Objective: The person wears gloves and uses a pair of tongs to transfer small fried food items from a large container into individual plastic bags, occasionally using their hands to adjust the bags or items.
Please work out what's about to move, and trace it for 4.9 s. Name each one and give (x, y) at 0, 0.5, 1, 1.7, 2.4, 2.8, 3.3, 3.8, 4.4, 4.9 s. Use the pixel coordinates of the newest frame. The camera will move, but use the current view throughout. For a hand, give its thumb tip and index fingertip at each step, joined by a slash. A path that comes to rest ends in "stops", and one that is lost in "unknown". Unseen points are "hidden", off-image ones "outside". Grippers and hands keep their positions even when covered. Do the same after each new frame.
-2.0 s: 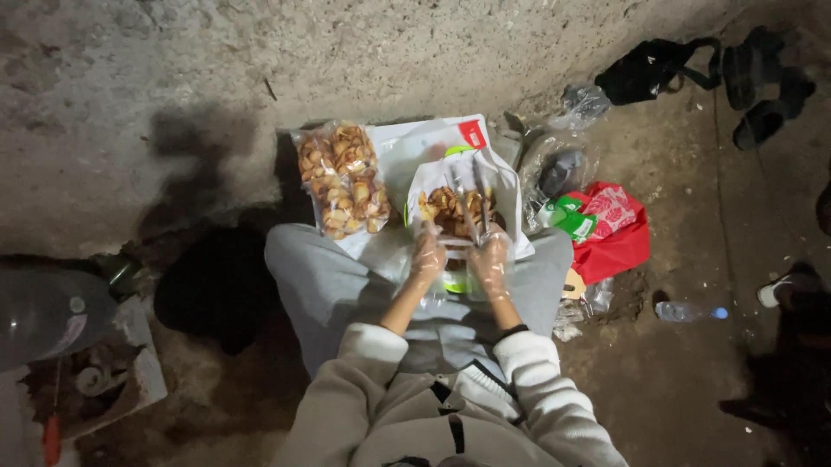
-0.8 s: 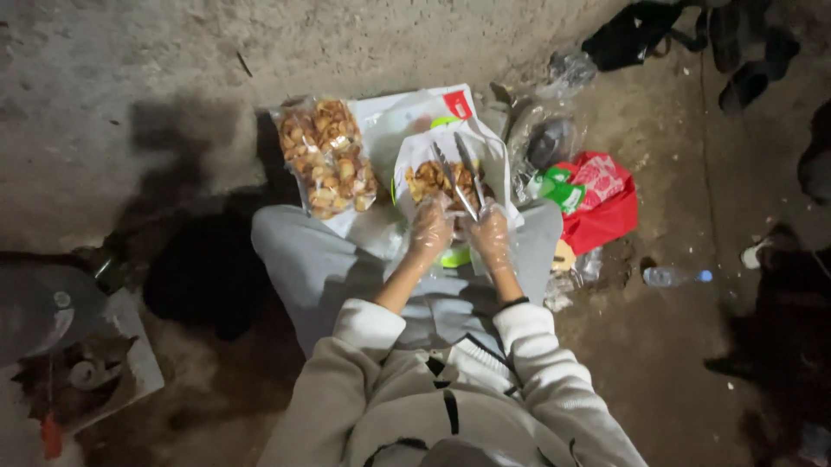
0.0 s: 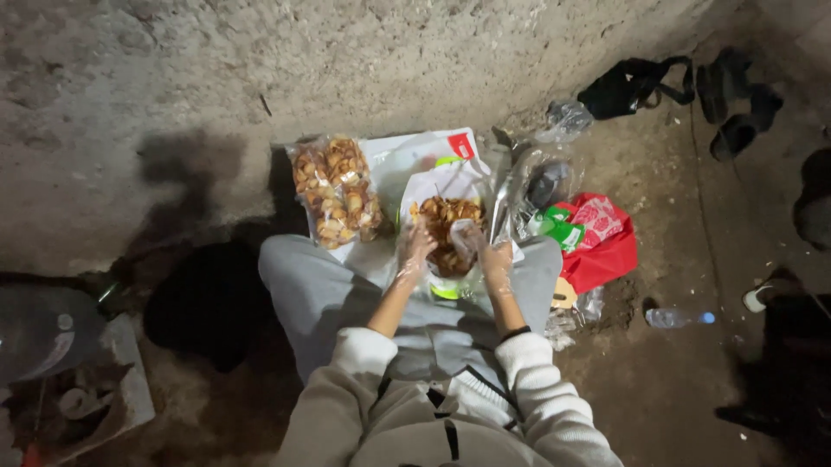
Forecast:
metal tongs: (503, 210) (512, 232) (481, 234) (490, 233) (496, 212) (463, 222) (459, 216) (490, 226) (492, 240) (482, 236)
small clear plastic bag: (465, 237) (429, 232) (436, 238) (437, 226) (429, 217) (415, 226) (423, 220) (435, 226) (438, 230) (420, 226)
right hand: (467, 228)/(485, 234) (499, 252)/(517, 247) (495, 245)/(500, 242) (503, 261)/(508, 248) (510, 237)/(510, 227) (487, 243)/(500, 238) (482, 232)/(487, 230) (494, 243)/(504, 239) (504, 272)/(511, 249) (491, 257)/(506, 254)

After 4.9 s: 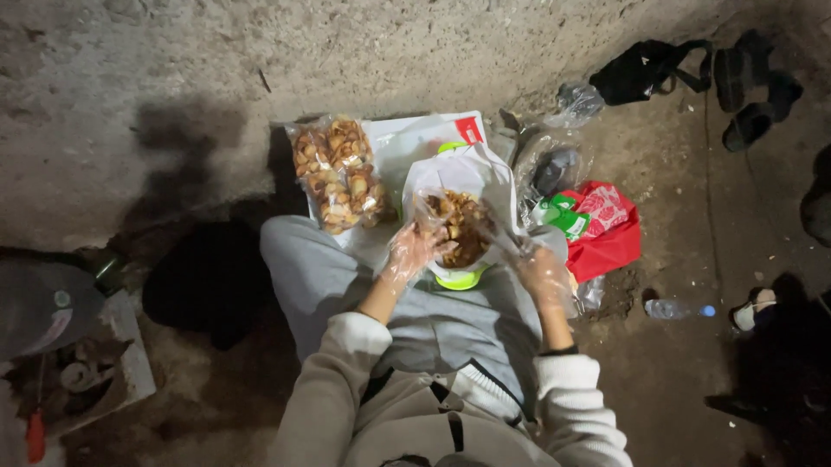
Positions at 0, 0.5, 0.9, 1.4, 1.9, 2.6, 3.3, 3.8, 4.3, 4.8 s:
metal tongs: (492, 231) (464, 230) (501, 232) (489, 227) (470, 239) (488, 254) (499, 266) (509, 226) (490, 219) (485, 218)
small clear plastic bag: (427, 217) (433, 214) (437, 215) (434, 218) (430, 224) (434, 231) (440, 236) (437, 227) (453, 238) (462, 241)
left hand: (417, 220)/(428, 214) (415, 219)/(429, 211) (419, 219)/(431, 216) (420, 218)/(432, 213) (427, 223)/(432, 221) (437, 229)/(436, 225) (450, 235)/(445, 222) (413, 213)/(437, 217) (439, 223)/(448, 222) (461, 229)/(468, 228)
right hand: (500, 253)/(516, 250) (479, 254)/(484, 249) (511, 254)/(511, 250) (490, 260)/(503, 250) (477, 272)/(490, 254) (506, 285)/(510, 269) (511, 283)/(522, 278) (520, 245)/(525, 237) (464, 237)/(458, 226) (470, 216)/(472, 215)

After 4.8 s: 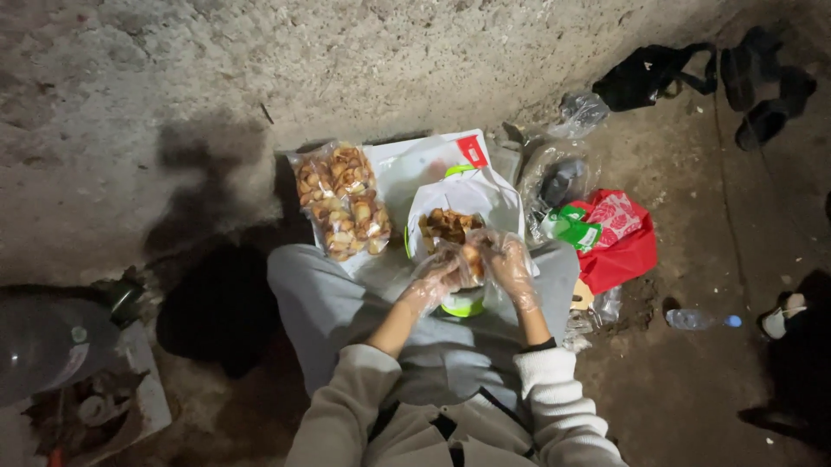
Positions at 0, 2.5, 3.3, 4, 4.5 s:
metal tongs: (486, 240) (504, 250) (499, 259) (474, 248) (472, 251)
small clear plastic bag: (464, 263) (470, 260) (470, 258) (436, 232) (405, 228)
left hand: (463, 251)/(470, 249) (462, 250)/(469, 251) (439, 276)/(465, 277) (448, 268)/(435, 253) (396, 245)/(398, 234)
right hand: (471, 239)/(472, 236) (504, 264)/(491, 256) (505, 270)/(501, 255) (483, 256)/(489, 246) (481, 270)/(497, 266)

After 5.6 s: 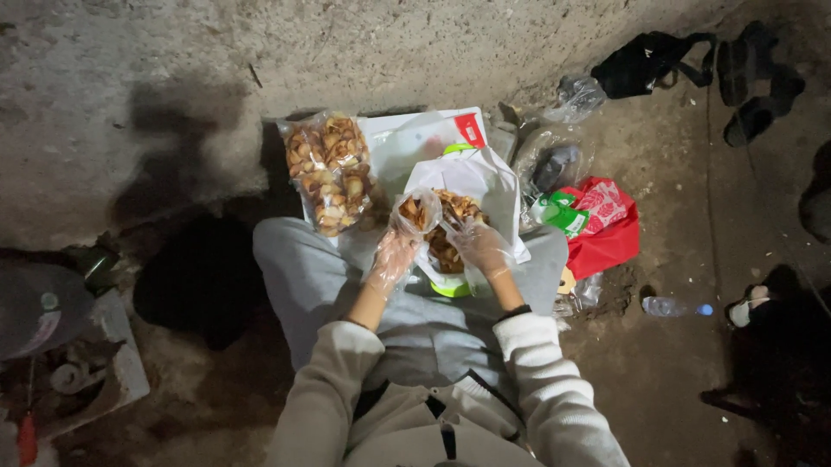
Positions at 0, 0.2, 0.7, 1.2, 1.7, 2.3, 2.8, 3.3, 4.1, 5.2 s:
metal tongs: (449, 222) (452, 221) (457, 220) (452, 220) (453, 222) (516, 212) (524, 214) (481, 238) (509, 233) (498, 226)
small clear plastic bag: (414, 214) (415, 215) (417, 213) (415, 210) (415, 211) (448, 213) (437, 203) (435, 212) (445, 210) (435, 204)
golden fried food piece: hidden hidden hidden hidden hidden (488, 182) (443, 198) (441, 208) hidden hidden
left hand: (396, 226)/(397, 213) (395, 227)/(397, 215) (395, 223)/(399, 213) (398, 221)/(401, 210) (397, 222)/(399, 210) (420, 220)/(423, 213) (413, 222)/(416, 215) (410, 223)/(415, 218) (420, 220)/(425, 216) (412, 215)/(418, 208)
right hand: (457, 246)/(460, 243) (454, 237)/(467, 238) (481, 259)/(461, 228) (466, 248)/(462, 229) (465, 241)/(458, 228) (534, 249)/(531, 248) (526, 249)/(534, 243) (506, 254)/(510, 258) (524, 249)/(515, 241) (506, 254)/(521, 255)

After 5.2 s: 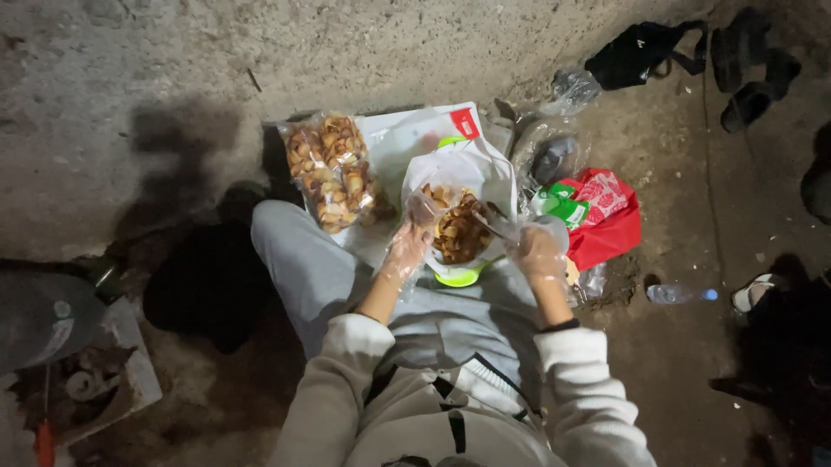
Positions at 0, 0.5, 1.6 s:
metal tongs: (495, 224) (496, 209) (518, 210)
right hand: (504, 251)/(519, 253) (510, 215)/(522, 194) (542, 237)/(547, 208)

